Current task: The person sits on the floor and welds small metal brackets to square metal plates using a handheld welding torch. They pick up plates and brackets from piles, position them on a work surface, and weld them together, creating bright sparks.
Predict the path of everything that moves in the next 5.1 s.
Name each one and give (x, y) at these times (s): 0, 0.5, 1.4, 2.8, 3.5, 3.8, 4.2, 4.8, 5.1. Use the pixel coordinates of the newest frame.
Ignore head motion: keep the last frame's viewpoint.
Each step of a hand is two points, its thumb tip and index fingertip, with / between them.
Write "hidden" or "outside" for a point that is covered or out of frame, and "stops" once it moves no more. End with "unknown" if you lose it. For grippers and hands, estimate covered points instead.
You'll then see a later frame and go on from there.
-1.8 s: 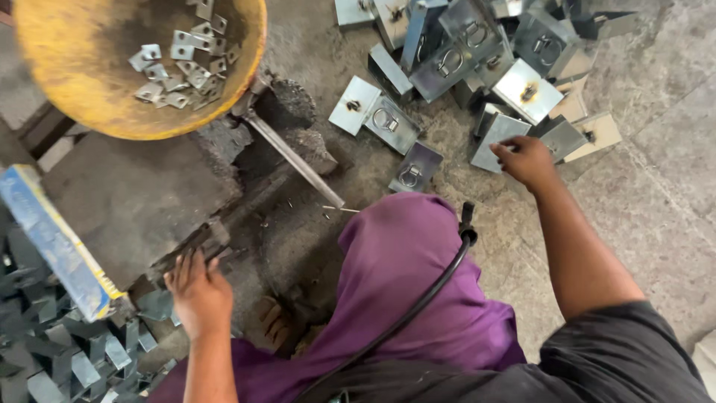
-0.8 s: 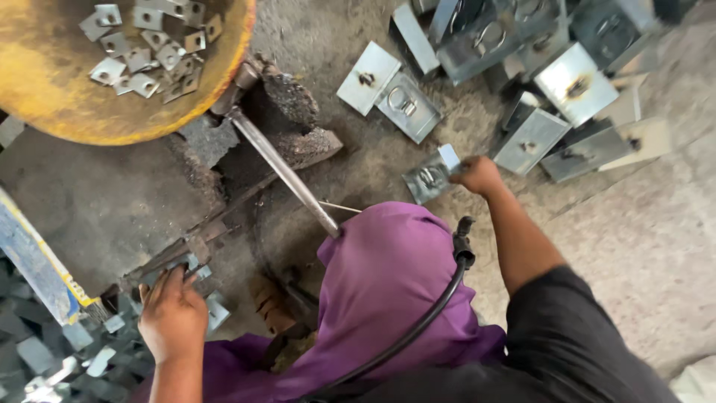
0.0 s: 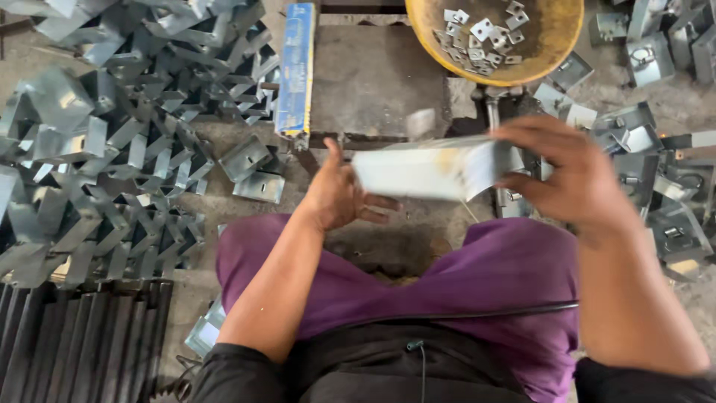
rectangular galvanized metal box plate with ring latch: (428, 170) (371, 121) (382, 113) (393, 104) (389, 96) stops
small metal bracket with hole: hidden hidden hidden hidden (382, 114) (384, 127) (384, 127) (376, 126) (365, 126)
small metal bracket with hole: hidden hidden hidden hidden (377, 146) (380, 149) (379, 151) (355, 141) hidden
left hand: (335, 143)/(379, 166) (336, 126)/(321, 112) (355, 139)/(341, 108) (349, 111)/(342, 106) (369, 118)/(384, 121) (379, 125)/(389, 126) (382, 129)/(389, 127) (376, 131)/(375, 131) (364, 133)/(368, 140)
right hand: (507, 184)/(513, 141) (436, 133)/(437, 114) (430, 133)/(445, 104) (519, 21)/(519, 19) (384, 115)/(378, 106) (442, 72)/(436, 70) (573, 114)/(603, 90) (631, 241)/(613, 244) outside

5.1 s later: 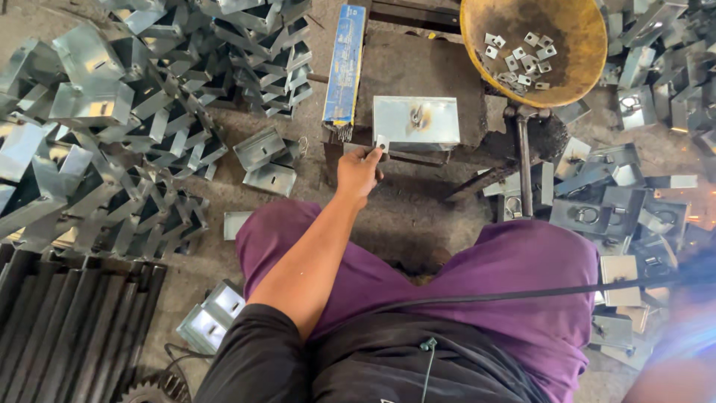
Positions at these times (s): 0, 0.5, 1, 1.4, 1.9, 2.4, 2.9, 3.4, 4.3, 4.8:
black welding torch (electrode holder) with rod and cable: (696, 272) (610, 203) (548, 198) (535, 203) (553, 198) (510, 251) (546, 227) (575, 231) (649, 213) (687, 257)
right hand: (704, 260)/(696, 254) (558, 221)/(617, 185) (510, 232)/(576, 181) (497, 233)/(560, 180) (508, 227)/(562, 183) (486, 262)/(538, 224) (498, 251)/(551, 215) (517, 239)/(593, 209) (589, 226)/(675, 214) (667, 236)/(706, 238)

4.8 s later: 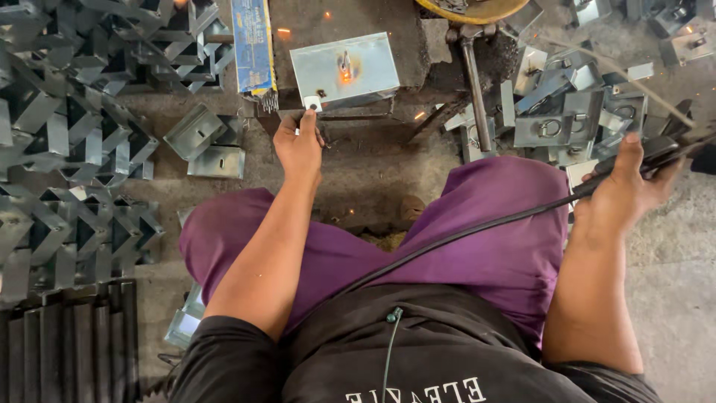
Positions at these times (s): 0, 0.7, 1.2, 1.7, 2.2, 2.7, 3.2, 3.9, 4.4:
small metal bracket with hole: (312, 104) (332, 101) (289, 116) (268, 123) (268, 124) (267, 125) (268, 125) hidden hidden
black welding torch (electrode holder) with rod and cable: (649, 157) (616, 191) (646, 152) (506, 185) (481, 187) (478, 184) (475, 185) (475, 182) (480, 180)
right hand: (627, 140)/(666, 132) (638, 174)/(613, 184) (607, 149)/(652, 145) (464, 208)/(514, 151) (449, 210)/(499, 148) (447, 209)/(497, 144) (444, 210)/(495, 146) (444, 208)/(488, 149) (447, 208)/(487, 150)

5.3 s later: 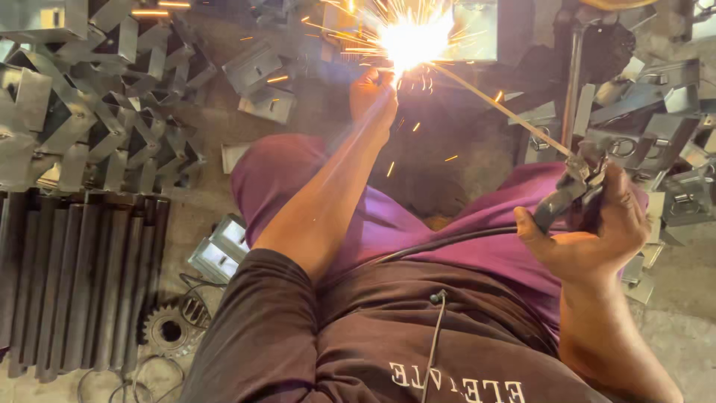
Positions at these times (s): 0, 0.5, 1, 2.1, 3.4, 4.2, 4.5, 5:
rectangular galvanized metal box plate with ring latch: (445, 31) (445, 31) (445, 31) (445, 31) (445, 31) (445, 31) (445, 31) (484, 26)
black welding torch (electrode holder) with rod and cable: (573, 188) (620, 176) (417, 201) (418, 190) (418, 194) (681, 111) (656, 136) (629, 143)
left hand: (394, 72)/(396, 83) (418, 81)/(410, 100) (451, 146)/(442, 136) (456, 137)/(446, 128) (453, 137)/(442, 126) (442, 125)/(439, 121) (461, 124)/(449, 119) (483, 79)/(508, 12)
right hand: (521, 207)/(603, 162) (537, 211)/(628, 146) (422, 238)/(428, 188) (422, 226)/(429, 176) (425, 233)/(436, 182) (620, 138)/(680, 98) (695, 129)/(668, 115) (659, 133)/(648, 120)

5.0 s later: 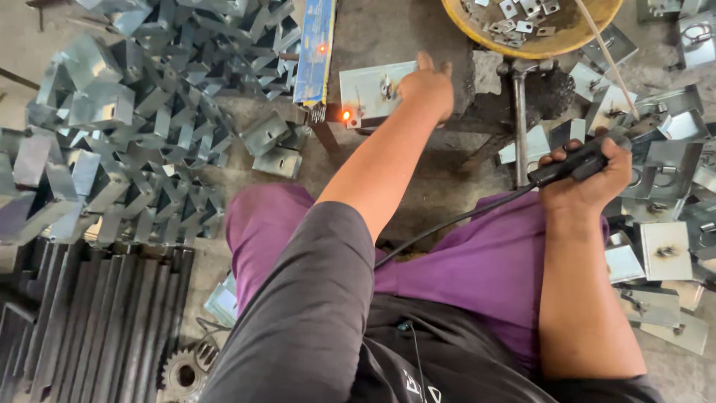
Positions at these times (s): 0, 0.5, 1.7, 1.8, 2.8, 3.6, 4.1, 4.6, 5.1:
rectangular galvanized metal box plate with ring latch: (386, 91) (384, 82) (387, 64) (388, 66) (389, 80) (373, 72) stops
small metal bracket with hole: (354, 120) (338, 77) (406, 24) (407, 25) (414, 44) (393, 37) stops
black welding torch (electrode holder) with rod and cable: (587, 158) (589, 162) (575, 163) (571, 162) (565, 155) (553, 142) (558, 140) (536, 159) (513, 168)
left hand: (439, 119)/(449, 60) (404, 118)/(456, 100) (361, 120)/(335, 32) (358, 117)/(348, 32) (364, 115)/(336, 56) (369, 125)/(370, 125) (356, 120)/(355, 106) (359, 120)/(361, 123) (355, 118)/(352, 131)
right hand: (611, 144)/(600, 133) (615, 149)/(602, 137) (596, 148)/(587, 137) (590, 147)/(584, 135) (577, 139)/(576, 126) (555, 141)/(565, 116) (528, 154)/(567, 121) (499, 183)/(545, 132) (473, 194)/(526, 145)

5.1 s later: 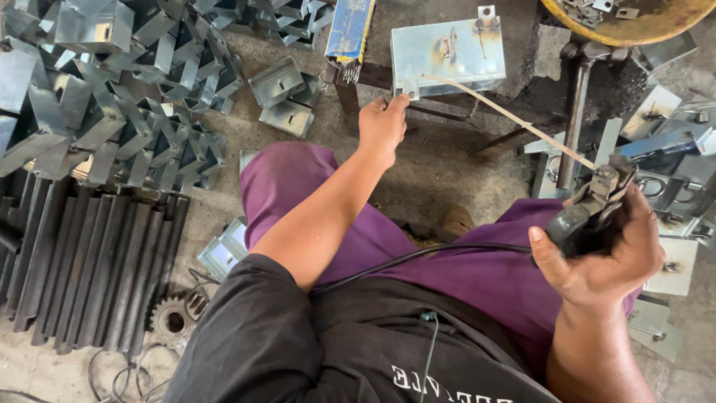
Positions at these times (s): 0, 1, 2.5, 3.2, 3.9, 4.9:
small metal bracket with hole: (409, 90) (414, 92) hidden (413, 86) (423, 82) hidden
black welding torch (electrode holder) with rod and cable: (593, 209) (592, 217) (590, 208) (624, 200) (528, 231) (412, 208)
left hand: (405, 96)/(400, 109) (409, 98)/(405, 110) (405, 93)/(407, 101) (406, 91)/(405, 104) (424, 95)/(420, 110) (464, 176)/(464, 157)
right hand: (537, 226)/(615, 186) (540, 230)/(607, 194) (535, 231)/(610, 187) (550, 225)/(626, 189) (473, 254)/(538, 197) (405, 241)/(414, 178)

